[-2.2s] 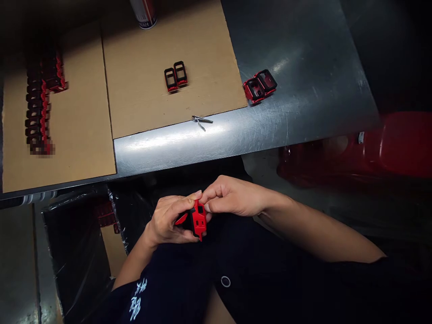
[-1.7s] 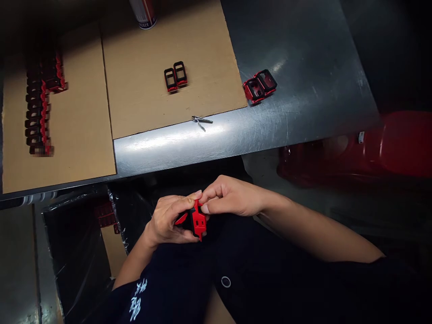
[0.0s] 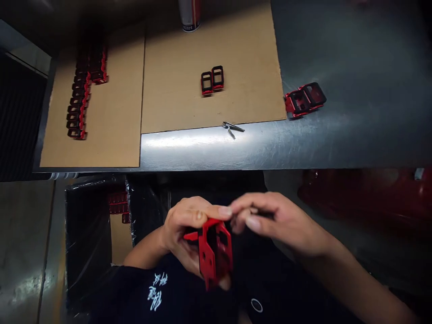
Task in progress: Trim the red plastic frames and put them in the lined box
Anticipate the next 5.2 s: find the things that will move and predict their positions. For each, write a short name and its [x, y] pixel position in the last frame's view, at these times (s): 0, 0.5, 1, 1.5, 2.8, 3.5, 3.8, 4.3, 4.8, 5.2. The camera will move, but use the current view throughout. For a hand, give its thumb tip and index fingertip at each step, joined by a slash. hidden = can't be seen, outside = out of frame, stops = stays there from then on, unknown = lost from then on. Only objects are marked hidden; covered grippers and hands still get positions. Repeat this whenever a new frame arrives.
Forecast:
red and black plastic frame: [216, 253] [206, 197] [208, 197] [208, 196] [195, 199] [119, 228] [119, 226] [119, 221] stops
red and black plastic frame: [192, 238] [193, 201] [194, 203] [195, 201] [176, 209] [148, 209] [138, 209] [125, 209] [213, 209] [226, 223]
left hand: [236, 292]/[206, 220] [220, 232]/[199, 177] [221, 220]/[198, 179] [219, 216]/[199, 177] [188, 217]/[189, 198] [118, 224]/[115, 226] unknown
right hand: [242, 214]/[228, 209] [207, 227]/[208, 215] [213, 204]/[209, 207] [209, 199]/[210, 205] [191, 207]/[188, 192] [194, 209]/[198, 202] [192, 210]/[197, 202] [178, 220]/[178, 211] [209, 228]/[214, 221] [221, 248]/[230, 239]

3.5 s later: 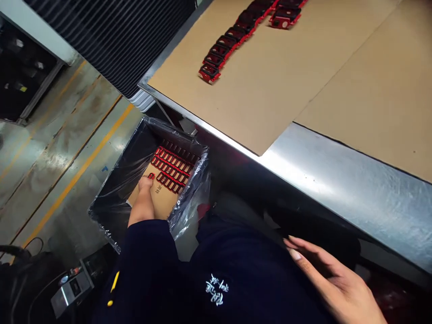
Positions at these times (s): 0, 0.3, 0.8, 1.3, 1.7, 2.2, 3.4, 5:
red and black plastic frame: [235, 204] [217, 193] [196, 179] outside outside outside [364, 311] [239, 67]
right hand: [292, 252]/[286, 240] [290, 250]/[285, 239] [276, 253]/[268, 235] outside outside outside outside outside

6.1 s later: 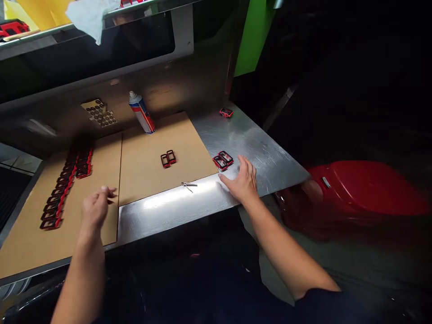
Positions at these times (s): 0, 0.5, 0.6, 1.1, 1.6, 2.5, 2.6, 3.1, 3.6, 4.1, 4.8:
red and black plastic frame: [226, 159] [183, 227] [176, 240] [185, 265] [189, 267] [188, 269] [187, 266] [188, 268] [189, 272] [185, 267] [184, 267]
red and black plastic frame: [219, 163] [175, 219] [169, 229] [175, 270] [171, 285] [175, 289] [174, 288] [175, 291] [173, 290] [168, 285] [174, 288]
left hand: [105, 185]/[113, 194] [172, 229]/[172, 217] [169, 227]/[169, 222] [168, 260]/[177, 253] [173, 268]/[176, 272] [182, 287]/[181, 262] [182, 284]/[180, 261] [185, 285]/[179, 260] [175, 281]/[175, 261] [173, 279]/[167, 252] [187, 290]/[167, 248]
right hand: [219, 175]/[234, 158] [177, 233]/[174, 208] [175, 258]/[170, 229] [173, 293]/[161, 249] [177, 294]/[165, 251] [176, 288]/[163, 253] [180, 285]/[167, 249] [183, 278]/[180, 276] [179, 284]/[182, 285] [179, 288]/[179, 287] [178, 284]/[179, 289]

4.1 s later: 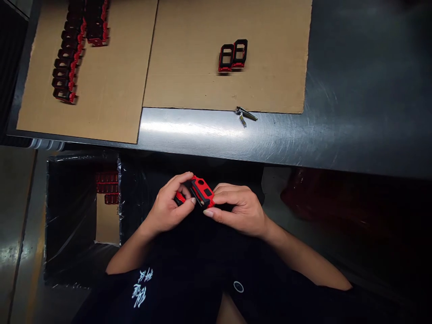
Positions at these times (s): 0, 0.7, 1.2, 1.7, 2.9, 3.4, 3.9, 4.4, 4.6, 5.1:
red and black plastic frame: [202, 192] [201, 192] [203, 197] [207, 198] [202, 192] [195, 190] [200, 198] [215, 209] stops
red and black plastic frame: [181, 197] [187, 202] [187, 203] [192, 205] [188, 211] [183, 198] [185, 206] [196, 216] stops
metal nail clipper: [245, 114] [245, 114] [245, 114] [245, 114] [245, 114] [245, 114] [245, 155] [233, 217] stops
left hand: [192, 198]/[194, 175] [207, 213]/[198, 171] [210, 211]/[197, 174] [208, 206]/[191, 195] [205, 207]/[206, 179] [204, 205]/[189, 174] [204, 212]/[196, 177] [215, 224]/[215, 185] stops
right hand: [204, 211]/[204, 210] [201, 206]/[199, 210] [214, 199]/[205, 195] [210, 203]/[203, 192] [205, 199]/[200, 201] [240, 140]/[242, 126] [246, 159]/[245, 150] [229, 226]/[226, 226] [227, 227]/[223, 226] [226, 229]/[224, 226]

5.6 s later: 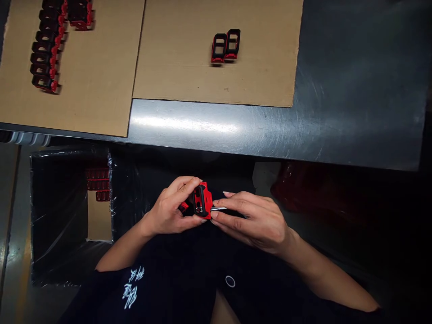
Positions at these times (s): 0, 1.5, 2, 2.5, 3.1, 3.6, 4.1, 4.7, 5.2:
red and black plastic frame: [203, 200] [184, 194] [184, 192] [191, 193] [194, 195] [203, 201] stops
red and black plastic frame: [186, 207] [173, 199] [172, 199] [178, 201] [179, 201] [185, 205] stops
metal nail clipper: [219, 209] [238, 110] [238, 110] [246, 116] [248, 118] [216, 206] [212, 206] stops
left hand: [206, 216]/[203, 176] [198, 214]/[175, 181] [195, 214]/[181, 173] [200, 217]/[191, 173] [201, 218]/[193, 173] [207, 224]/[203, 178] [206, 224]/[201, 179] stops
right hand: [215, 219]/[213, 217] [214, 168]/[211, 169] [216, 171]/[214, 162] [246, 124]/[249, 116] [244, 122]/[250, 123] [218, 220]/[215, 218] [209, 222]/[208, 221] [211, 220]/[209, 220] [212, 219]/[209, 217]

